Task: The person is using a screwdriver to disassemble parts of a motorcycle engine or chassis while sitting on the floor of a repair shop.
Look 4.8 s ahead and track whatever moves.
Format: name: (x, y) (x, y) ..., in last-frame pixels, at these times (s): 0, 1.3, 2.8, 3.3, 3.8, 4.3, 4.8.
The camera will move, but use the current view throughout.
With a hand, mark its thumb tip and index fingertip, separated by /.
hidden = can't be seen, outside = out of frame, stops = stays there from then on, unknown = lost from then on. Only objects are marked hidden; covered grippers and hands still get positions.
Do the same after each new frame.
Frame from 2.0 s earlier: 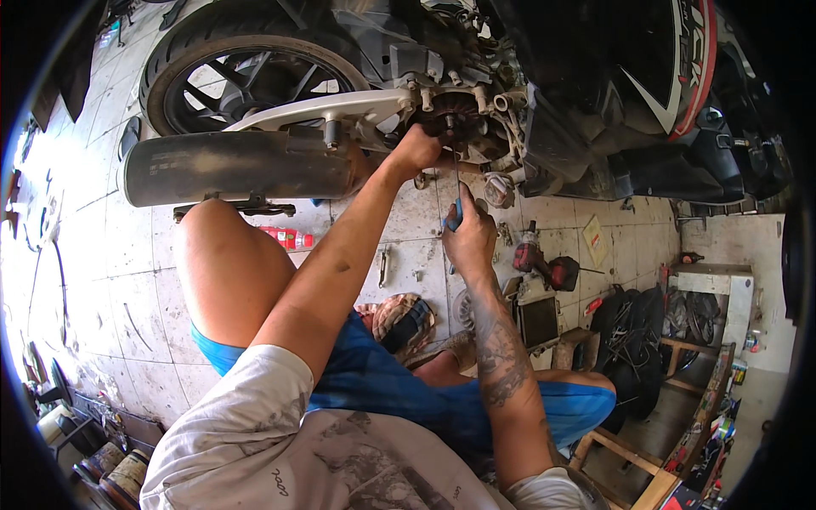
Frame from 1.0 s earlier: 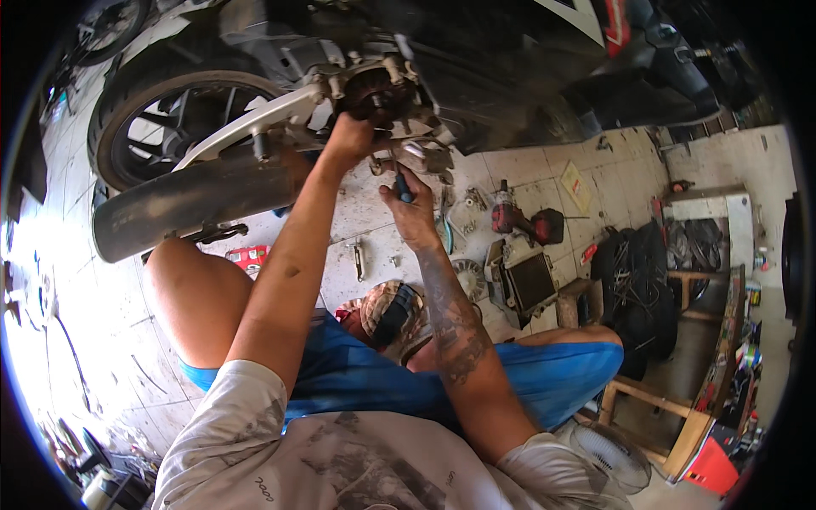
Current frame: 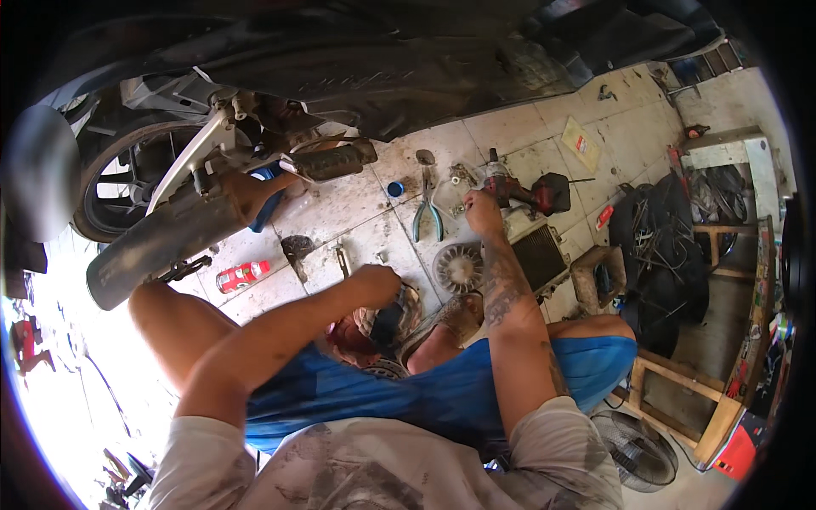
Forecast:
flat silver metal bracket: (342, 260) (353, 266) hidden (384, 132) (383, 130) (372, 110) (375, 94)
small metal bolt: hidden (367, 268) hidden hidden (297, 176) hidden hidden
left hand: (388, 300)/(384, 294) (350, 238)/(341, 232) (338, 176)/(352, 165) (350, 160)/(360, 152) (339, 153)/(350, 147) (356, 143)/(360, 136) (354, 122)/(361, 117)
right hand: (470, 204)/(467, 201) (375, 269)/(380, 260) (376, 153)/(380, 158) (378, 137)/(387, 138) (368, 137)/(375, 119) (364, 115)/(374, 110) (369, 95)/(376, 93)

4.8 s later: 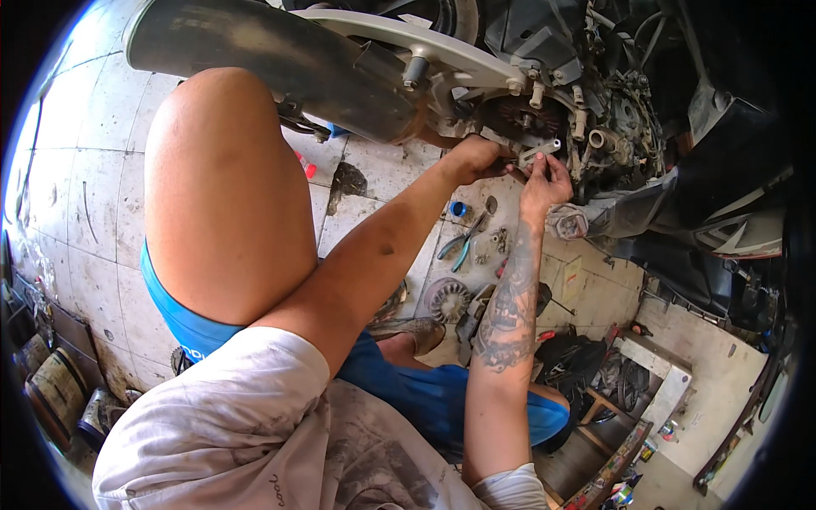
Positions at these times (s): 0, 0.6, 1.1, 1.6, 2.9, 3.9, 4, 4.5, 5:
left hand: (510, 153)/(515, 154) (503, 153)/(509, 157) (505, 156)/(510, 158) (503, 158)/(506, 163) (499, 158)/(504, 161) (522, 143)/(533, 144) (526, 139)/(538, 139) (525, 137)/(542, 132) (525, 138)/(538, 138)
right hand: (541, 153)/(543, 155) (548, 156)/(545, 157) (543, 153)/(543, 154) (542, 155)/(539, 152) (537, 154)/(538, 151) (553, 134)/(559, 131) stops

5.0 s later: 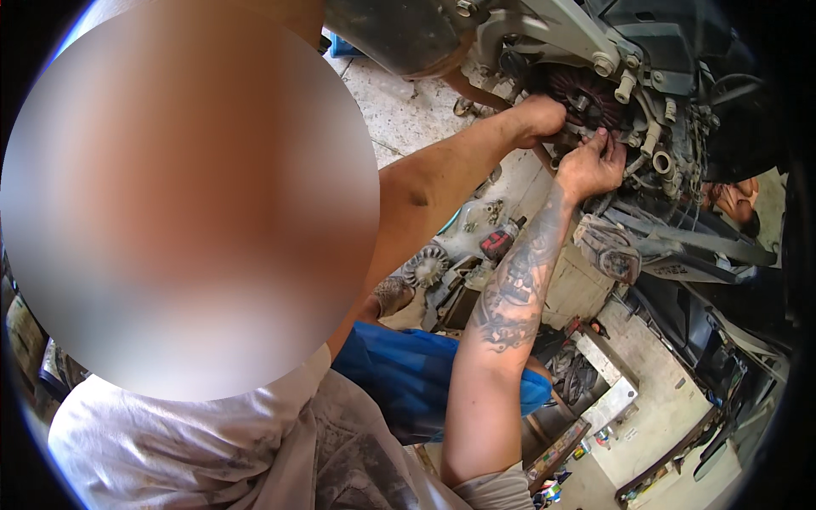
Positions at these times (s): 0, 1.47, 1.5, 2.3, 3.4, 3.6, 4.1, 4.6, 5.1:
left hand: (560, 119)/(573, 123) (573, 117)/(584, 116) (575, 118)/(585, 118) (569, 110)/(582, 118) (573, 111)/(584, 118) (573, 110)/(584, 118) (573, 116)/(580, 122) (564, 104)/(570, 109) (557, 98)/(570, 105)
right hand: (601, 127)/(607, 127) (581, 126)/(607, 115) (582, 128)/(606, 118) (549, 126)/(557, 120) (627, 120)/(624, 126) (626, 116)/(622, 120) (633, 129)/(622, 136) (628, 119)/(614, 124) (623, 120)/(611, 127)

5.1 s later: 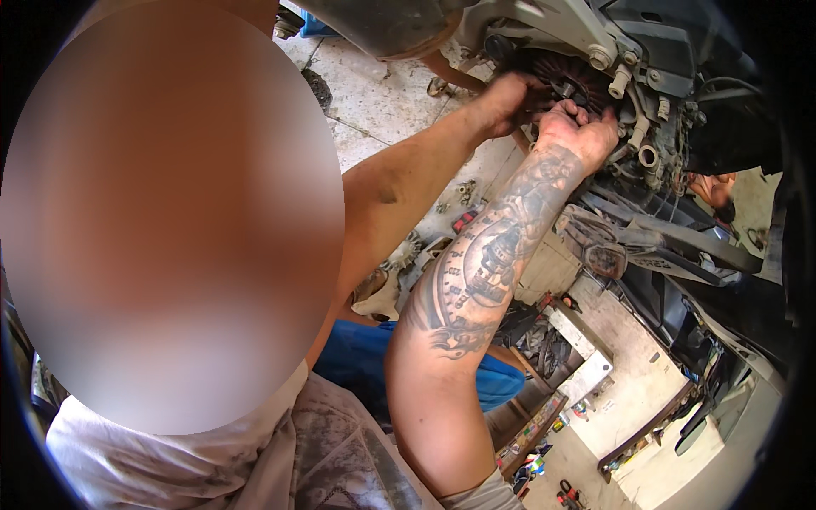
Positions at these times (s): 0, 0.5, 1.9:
left hand: (542, 82)/(555, 89) (549, 85)/(560, 92) (520, 83)/(536, 92)
right hand: (610, 109)/(597, 115) (616, 108)/(604, 104) (382, 183)/(383, 182)

